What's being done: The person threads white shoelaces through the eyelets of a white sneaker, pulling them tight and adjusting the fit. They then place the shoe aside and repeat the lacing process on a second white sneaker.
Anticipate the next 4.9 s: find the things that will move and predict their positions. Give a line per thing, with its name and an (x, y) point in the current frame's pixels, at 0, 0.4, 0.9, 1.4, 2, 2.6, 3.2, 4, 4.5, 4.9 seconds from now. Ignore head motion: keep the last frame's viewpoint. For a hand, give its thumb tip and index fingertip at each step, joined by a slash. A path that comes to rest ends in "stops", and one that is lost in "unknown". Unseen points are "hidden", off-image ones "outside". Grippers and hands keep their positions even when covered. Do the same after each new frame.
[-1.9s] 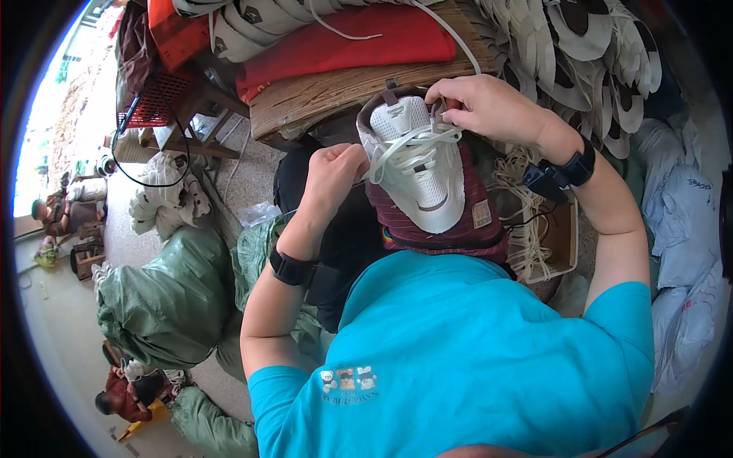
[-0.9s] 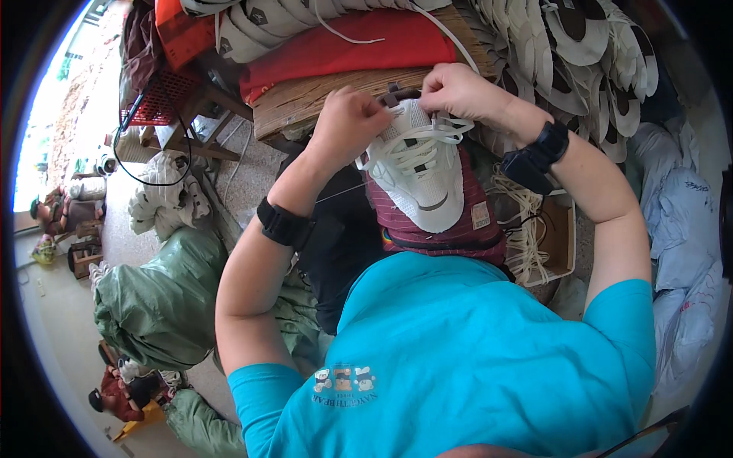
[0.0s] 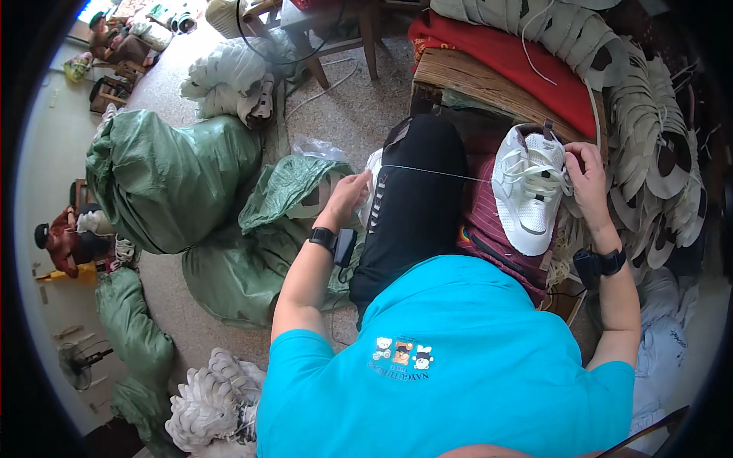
white sneaker upper (first): (528, 189) (539, 192) (544, 271) (544, 271) (544, 271) hidden hidden hidden hidden hidden
white sneaker upper (second): (372, 187) (336, 145) (543, 181) (536, 185) (529, 190) (522, 182) (523, 181) (532, 181) stops
white shoelace (second): hidden hidden hidden hidden hidden hidden hidden (554, 278) (603, 224) (562, 229)
left hand: (368, 176)/(373, 180) (317, 119)/(319, 127) (558, 158)/(558, 144) (540, 140)/(526, 109) (539, 161)/(535, 123) (512, 136)/(503, 109) (510, 131)/(498, 108) (530, 143)/(534, 112) (569, 234)/(569, 236) (510, 222)/(505, 229)
right hand: (569, 154)/(567, 149) (561, 152)/(560, 147) (580, 154)/(562, 152) (571, 138)/(561, 123) (564, 159)/(561, 140) (554, 243)/(547, 243) (536, 273)/(540, 273) (557, 280)/(555, 271) (625, 230)/(622, 210) (622, 245)/(622, 236)

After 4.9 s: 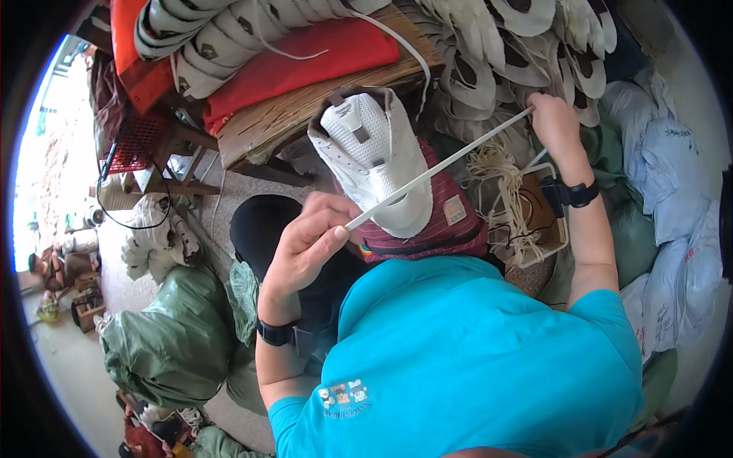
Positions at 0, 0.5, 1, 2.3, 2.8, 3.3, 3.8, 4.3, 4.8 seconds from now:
white shoelace (second): (440, 167) (385, 168) (383, 166) (392, 160) (384, 166) (388, 159) (381, 162) (339, 189) (369, 167)
left hand: (349, 233)/(356, 237) (382, 172)/(388, 186) (378, 177)/(375, 162) (382, 180)/(369, 163) (377, 180)/(365, 165) (259, 184)/(253, 185) (364, 174)/(364, 164) (176, 299)/(177, 298) (276, 186)/(273, 167)
right hand: (537, 111)/(531, 103) (400, 170)/(391, 167) (408, 165)/(403, 159) (402, 165)/(403, 152) (391, 167)/(388, 158) (397, 163)/(391, 150) (391, 166)/(383, 156) (416, 172)/(414, 164) (475, 143)/(469, 144)

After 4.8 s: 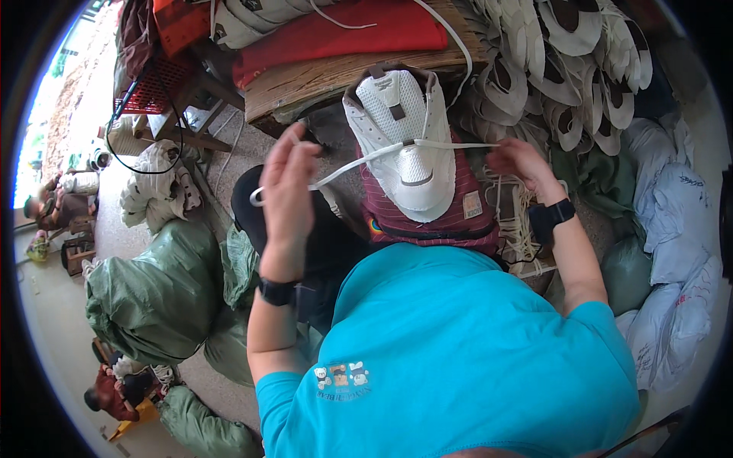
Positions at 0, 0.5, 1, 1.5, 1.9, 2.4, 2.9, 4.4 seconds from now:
white shoelace (second): (395, 147) (429, 144) (424, 145) (413, 144) (418, 139) (414, 141) (408, 143) (434, 145)
left hand: (300, 146)/(300, 126) (355, 148)/(362, 131) (363, 147)/(368, 136) (389, 153)/(372, 144) (401, 139)/(401, 126) (390, 152)/(390, 140) (380, 154)/(383, 129) (413, 118)/(406, 116)
right hand: (500, 146)/(493, 146) (573, 196)/(571, 190) (506, 128)/(500, 114) (444, 135)/(441, 146) (441, 140)/(447, 153) (434, 144)/(447, 145) (436, 139)/(444, 138) (451, 148)/(436, 121)

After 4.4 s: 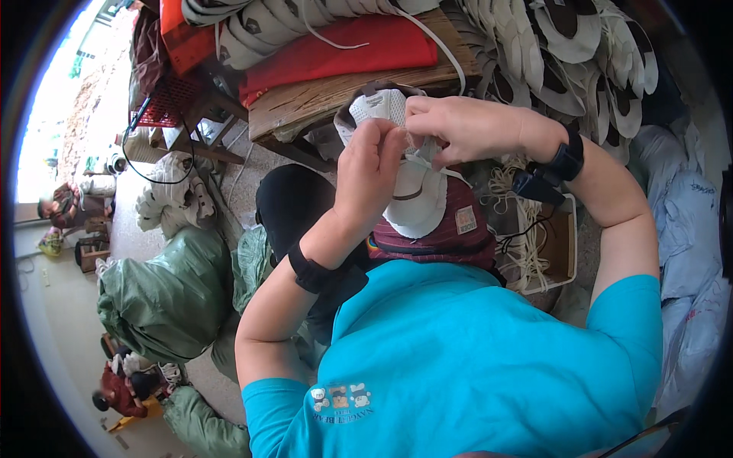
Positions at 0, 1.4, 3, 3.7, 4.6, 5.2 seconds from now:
white sneaker upper (second): (403, 163) (401, 161) (394, 159) (375, 164) (375, 164) (388, 160)
white shoelace (second): (421, 161) (388, 160) (367, 171) (403, 116) (381, 143) (396, 128)
left hand: (399, 136)/(392, 134) (371, 122)/(381, 113) (341, 143)/(346, 134) (385, 162)/(416, 175) (345, 82)/(383, 92) (368, 70)/(406, 84)
right hand: (439, 164)/(422, 138) (418, 154)/(421, 143) (378, 143)/(369, 151) unknown

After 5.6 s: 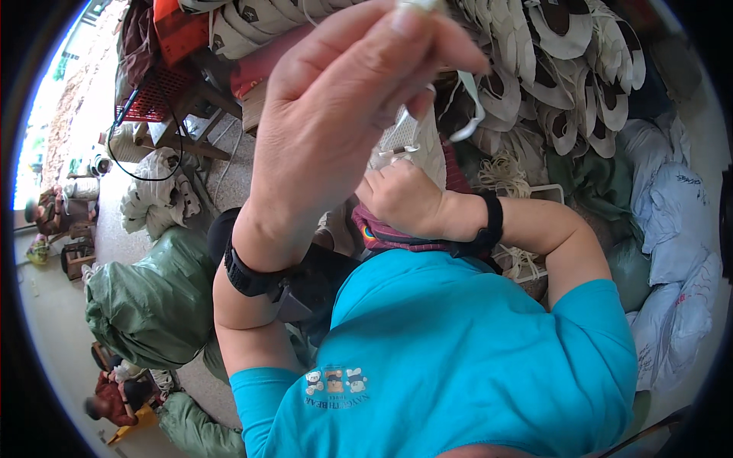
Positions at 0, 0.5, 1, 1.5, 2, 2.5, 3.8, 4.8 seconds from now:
white shoelace (second): (412, 126) (393, 112) (383, 120) (376, 115) (377, 114) (368, 102) (396, 139) (402, 147)
left hand: (364, 21)/(428, 47) (377, 111)/(376, 115) (388, 159)/(381, 152) (326, 104)/(349, 117) (294, 42)/(344, 61) (231, 34)/(304, 47) (179, 169)/(188, 158) (362, 149)/(376, 170)
right hand: (373, 196)/(373, 188) (431, 150)/(423, 140) (421, 153)/(423, 149) (429, 129)/(429, 118) (418, 148)/(418, 141) (410, 180)/(409, 174) (579, 120)/(575, 118) (431, 140)/(435, 155)

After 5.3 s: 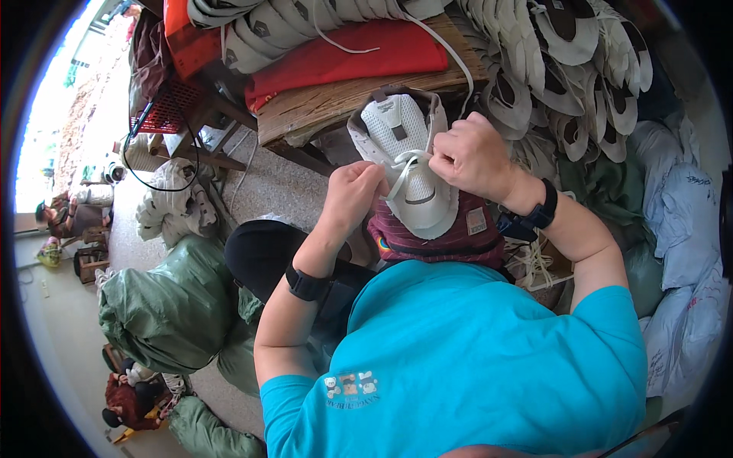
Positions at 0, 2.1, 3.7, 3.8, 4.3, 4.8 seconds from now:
white shoelace (second): (405, 164) hidden (413, 127) (411, 133) (380, 147) (369, 167)
left hand: (378, 168)/(385, 189) (382, 178)/(381, 164) (239, 104)/(251, 99) (223, 127)/(227, 125) (177, 172)/(181, 167) (202, 173)/(212, 159)

